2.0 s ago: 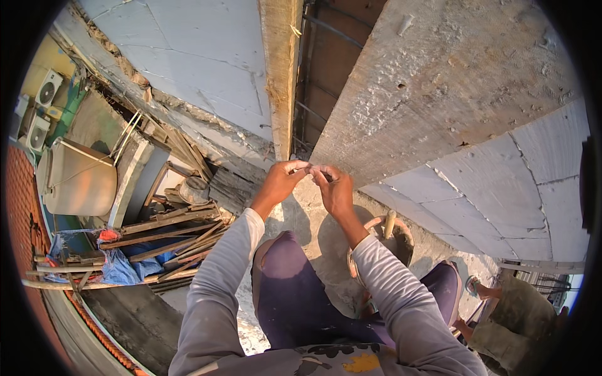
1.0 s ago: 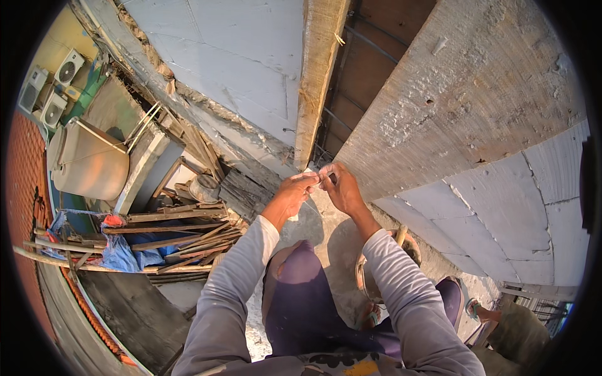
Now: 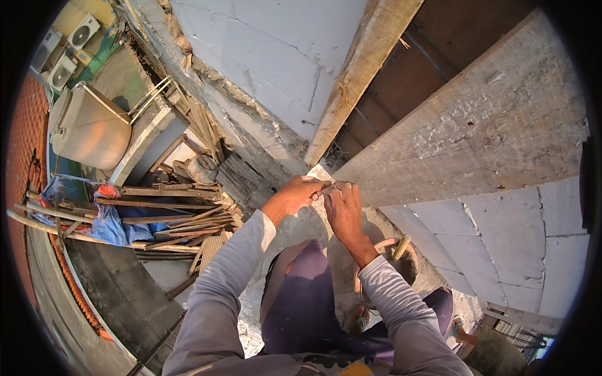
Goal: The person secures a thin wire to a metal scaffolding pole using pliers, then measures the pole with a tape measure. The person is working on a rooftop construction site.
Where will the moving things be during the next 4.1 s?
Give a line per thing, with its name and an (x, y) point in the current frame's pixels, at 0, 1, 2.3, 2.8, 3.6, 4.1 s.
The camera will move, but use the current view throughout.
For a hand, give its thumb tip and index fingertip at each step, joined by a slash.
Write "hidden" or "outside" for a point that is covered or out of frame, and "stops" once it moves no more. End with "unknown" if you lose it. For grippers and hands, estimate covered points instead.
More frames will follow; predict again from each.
thin white string (wire): (322, 191) (315, 173) stops
left hand: (326, 182)/(325, 187) (314, 172)/(317, 173) (313, 169)/(316, 170) (310, 171)/(315, 173) (311, 171)/(316, 172) (310, 173)/(311, 173)
right hand: (327, 196)/(329, 190) (317, 172)/(316, 169) (320, 172)/(319, 169) (316, 172)/(314, 167) (317, 169)/(313, 163) (320, 171)/(319, 168)

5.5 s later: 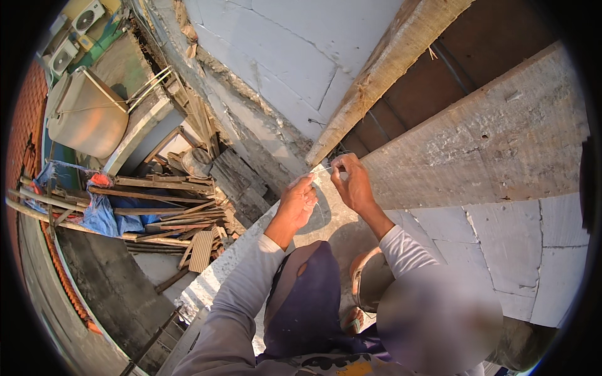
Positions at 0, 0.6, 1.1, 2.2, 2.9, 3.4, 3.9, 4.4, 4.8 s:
left hand: (309, 175)/(314, 176) (322, 169)/(325, 168) (318, 171)/(318, 170) (318, 165)/(320, 165) (318, 165)/(321, 165) (316, 165)/(319, 168) (311, 182)/(314, 186) (317, 177)/(318, 179) (319, 178)/(318, 174)
right hand: (335, 172)/(337, 166) (326, 168)/(324, 158) (326, 171)/(322, 165) (325, 166)/(326, 162) (330, 166)/(330, 162) (340, 162)/(343, 157) (359, 195)/(362, 189) (329, 183)/(325, 175) (328, 178)/(327, 172)

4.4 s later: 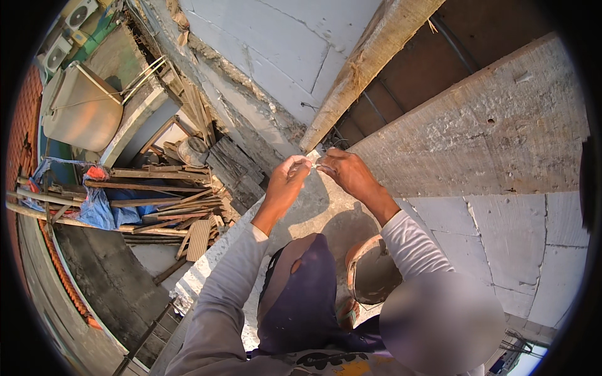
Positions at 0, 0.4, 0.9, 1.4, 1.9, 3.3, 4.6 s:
thin white string (wire): (315, 164) (317, 162) (316, 159) (316, 160) (321, 160) (342, 134) (358, 138)
left hand: (311, 165)/(312, 166) (313, 165)/(311, 161) (314, 162)/(312, 156) (310, 159)/(311, 160) (317, 163)/(318, 155) (338, 138)/(337, 140) (355, 142)/(359, 142)
right hand: (323, 171)/(320, 162) (322, 165)/(321, 159) (322, 163)/(322, 158) (320, 165)/(325, 161) (326, 164)/(331, 160) (420, 220)/(421, 222) (443, 238)/(440, 231)

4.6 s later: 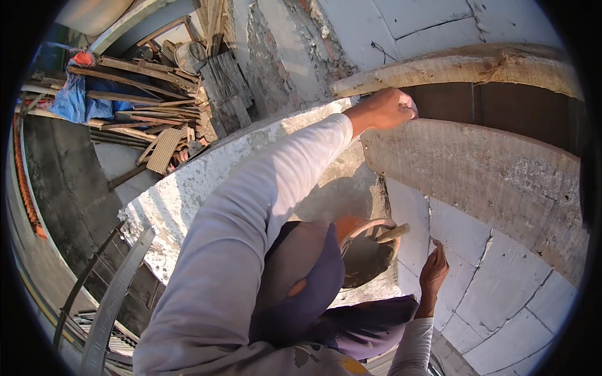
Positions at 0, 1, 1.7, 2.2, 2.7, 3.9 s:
thin white string (wire): (414, 113) (407, 121) (405, 124) (406, 124) (395, 130) (314, 159)
left hand: (411, 115)/(411, 117) (404, 124)/(405, 125) (404, 130)/(403, 125) (402, 131)/(402, 125) (393, 133)/(391, 133) (290, 174)/(286, 170)
right hand: (437, 250)/(436, 241) (414, 266)/(414, 256) (481, 140)/(482, 144) (486, 118)/(486, 117) (482, 118)/(480, 115) (462, 77)/(464, 78)

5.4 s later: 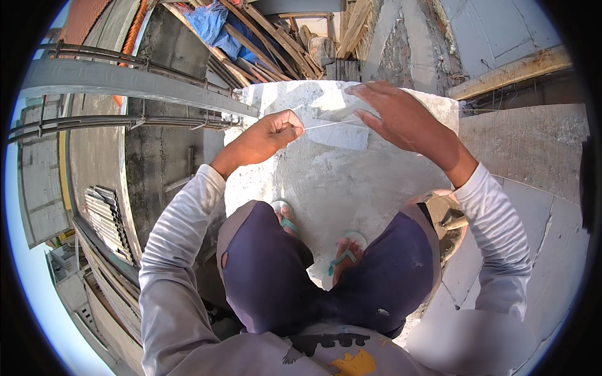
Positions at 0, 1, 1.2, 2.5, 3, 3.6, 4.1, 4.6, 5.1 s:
thin white string (wire): (325, 125) (232, 194) (227, 184) (209, 180) (202, 188) (355, 145) (334, 124) (339, 118) (351, 98)
left hand: (299, 131)/(299, 137) (219, 218)/(223, 221) (208, 203)/(211, 203) (194, 201)/(199, 203) (201, 204)/(202, 199) (175, 183)/(178, 177) (170, 165)/(176, 159) (172, 161)/(176, 157) (169, 152)/(173, 148)
right hand: (363, 111)/(358, 91) (273, 183)/(279, 182) (265, 184)/(272, 183) (252, 146)/(252, 147) (249, 148)/(250, 146) (271, 173)/(271, 163) (508, 195)/(514, 184) (549, 257)/(540, 244) (547, 177)/(535, 158)

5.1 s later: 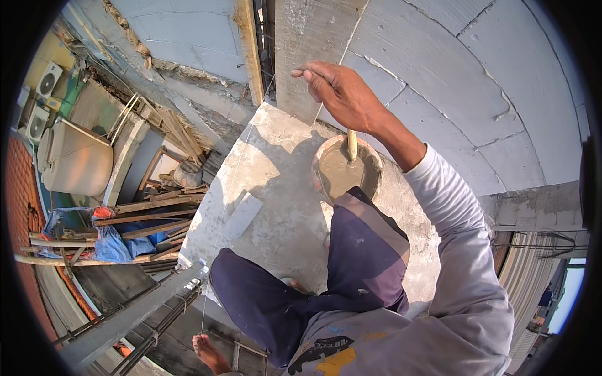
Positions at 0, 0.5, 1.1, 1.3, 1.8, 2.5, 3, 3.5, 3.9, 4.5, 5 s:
thin white string (wire): (224, 193) (239, 136) (234, 119) (225, 133) (253, 105) hidden hidden (375, 111) (375, 111) (275, 97) (327, 125)
long-handled metal pliers: hidden hidden hidden hidden hidden (433, 337) (447, 338) (479, 283) (404, 196) (358, 157) (329, 138)
left hand: (196, 339)/(195, 335) (199, 329)/(197, 326) (195, 315)/(194, 312) (193, 323)/(193, 319) (223, 309)/(221, 303) (219, 200)/(219, 183) (402, 216)/(401, 210) (462, 258)/(459, 222) (387, 149)/(380, 158) (299, 111)/(294, 108) (319, 128)/(317, 126)
right hand: (308, 74)/(299, 77) (346, 174)/(335, 171) (377, 196)/(373, 181) (403, 183)/(398, 175) (409, 280)/(410, 278) (442, 332)/(438, 333) (455, 349)/(451, 346) (497, 301)/(493, 295) (430, 223)/(436, 196) (358, 181)/(360, 167) (328, 154)/(330, 145)

